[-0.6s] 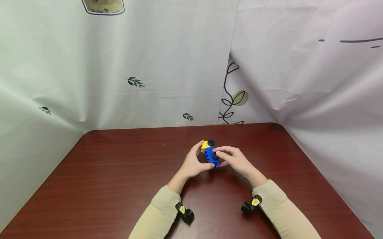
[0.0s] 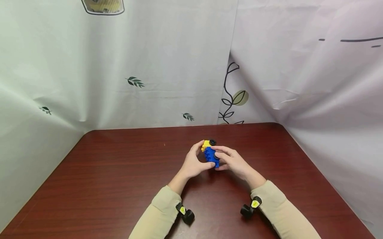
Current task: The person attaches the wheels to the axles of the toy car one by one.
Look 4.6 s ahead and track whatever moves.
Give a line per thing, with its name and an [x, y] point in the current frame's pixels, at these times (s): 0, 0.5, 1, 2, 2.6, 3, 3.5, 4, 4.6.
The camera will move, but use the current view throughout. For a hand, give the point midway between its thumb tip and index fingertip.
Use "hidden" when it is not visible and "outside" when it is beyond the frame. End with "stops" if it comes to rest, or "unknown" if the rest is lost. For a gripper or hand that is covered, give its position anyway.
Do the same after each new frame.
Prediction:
blue and yellow toy car: [210, 153] [210, 152] [210, 151] [210, 151] [210, 151] [208, 148] [205, 146] [209, 145] [210, 150]
left hand: [207, 152] [206, 151] [206, 151] [207, 151] [207, 150] [203, 148] [199, 146] [198, 145] [194, 145]
right hand: [211, 152] [212, 150] [214, 150] [213, 149] [217, 143] [214, 146] [211, 152] [220, 147] [221, 150]

